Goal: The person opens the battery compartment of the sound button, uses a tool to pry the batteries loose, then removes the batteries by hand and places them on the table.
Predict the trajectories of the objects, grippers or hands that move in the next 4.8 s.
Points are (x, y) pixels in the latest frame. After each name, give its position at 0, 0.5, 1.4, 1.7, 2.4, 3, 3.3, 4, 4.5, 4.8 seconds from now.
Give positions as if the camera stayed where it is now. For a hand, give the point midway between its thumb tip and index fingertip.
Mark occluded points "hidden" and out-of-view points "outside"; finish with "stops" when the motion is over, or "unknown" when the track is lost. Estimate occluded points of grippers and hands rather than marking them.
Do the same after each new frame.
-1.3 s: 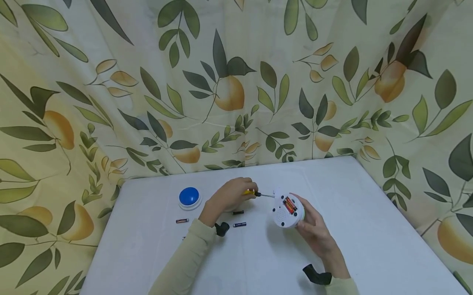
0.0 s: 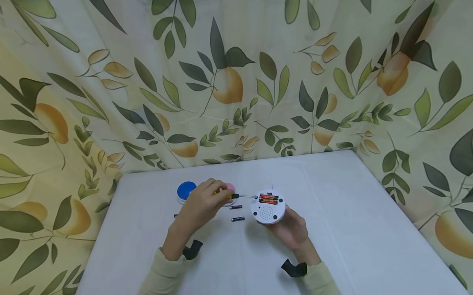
white sound button with green top: (268, 207) (261, 207) (256, 209) (255, 210) (256, 208) (257, 206) (258, 205) (256, 205) (250, 206) (252, 206)
yellow-handled screwdriver: (233, 196) (228, 196) (228, 196) (229, 196) (227, 196) (225, 198) (224, 199) (222, 200) (224, 202) (219, 199)
left hand: (241, 197) (234, 197) (232, 195) (233, 196) (230, 195) (232, 200) (232, 201) (231, 203) (232, 204) (227, 201)
right hand: (285, 197) (277, 198) (272, 198) (269, 199) (270, 197) (273, 197) (274, 196) (272, 196) (266, 197) (267, 198)

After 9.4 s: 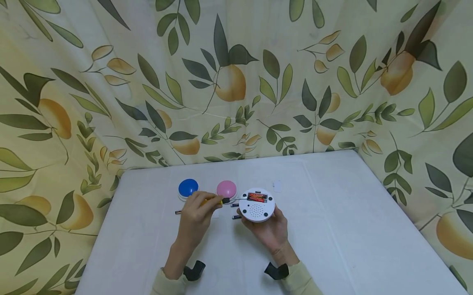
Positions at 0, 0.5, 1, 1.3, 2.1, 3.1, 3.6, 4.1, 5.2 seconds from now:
white sound button with green top: (256, 205) (255, 206) (256, 207) (255, 207) (249, 210) (243, 213) (239, 216) (238, 218) (238, 223)
yellow-handled screwdriver: (224, 200) (222, 202) (215, 199) (217, 194) (236, 192) (245, 189) (252, 186) (256, 182) (262, 185)
left hand: (231, 202) (228, 203) (222, 200) (223, 195) (242, 194) (259, 191) (271, 184) (277, 178) (285, 180)
right hand: (273, 197) (271, 197) (271, 198) (271, 199) (263, 201) (258, 203) (254, 205) (253, 206) (250, 211)

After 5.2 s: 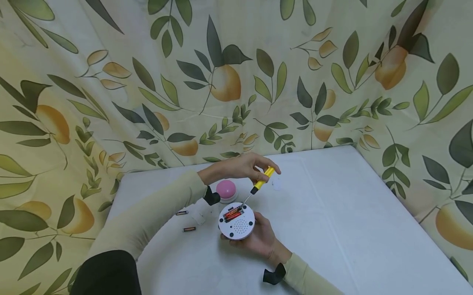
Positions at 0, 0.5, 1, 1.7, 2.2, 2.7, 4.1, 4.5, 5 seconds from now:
yellow-handled screwdriver: (259, 184) (258, 180) (253, 176) (247, 175) (245, 181) (245, 181) (255, 186) (255, 190) (256, 191)
left hand: (282, 177) (278, 171) (270, 168) (262, 171) (258, 176) (259, 178) (278, 177) (279, 182) (277, 185)

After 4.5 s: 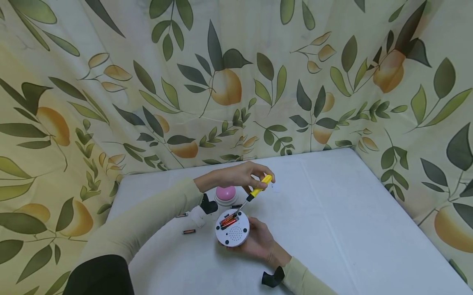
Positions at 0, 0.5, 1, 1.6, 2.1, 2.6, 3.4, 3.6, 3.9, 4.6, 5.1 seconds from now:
white sound button with green top: (232, 228) (233, 228) (238, 222) (243, 218) (243, 219) (244, 218) (249, 217) (254, 215) (262, 213) (286, 213) (284, 215)
yellow-handled screwdriver: (256, 192) (256, 193) (258, 185) (256, 177) (256, 177) (256, 176) (247, 165) (239, 162) (229, 160) (222, 195) (222, 229)
left hand: (279, 184) (277, 187) (278, 176) (275, 165) (273, 165) (273, 163) (259, 150) (248, 147) (234, 146) (220, 184) (220, 217)
right hand: (246, 214) (245, 215) (251, 209) (256, 207) (256, 207) (258, 206) (263, 205) (267, 204) (275, 202) (297, 203) (297, 205)

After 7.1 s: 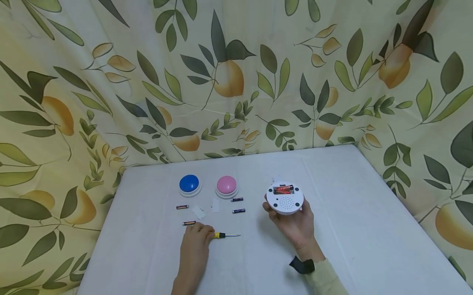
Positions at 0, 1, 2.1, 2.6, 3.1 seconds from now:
white sound button with green top: (285, 197) (278, 195) (264, 206) stops
left hand: (223, 234) (229, 216) (257, 201) (261, 204) (261, 206)
right hand: (297, 187) (292, 185) (279, 196) stops

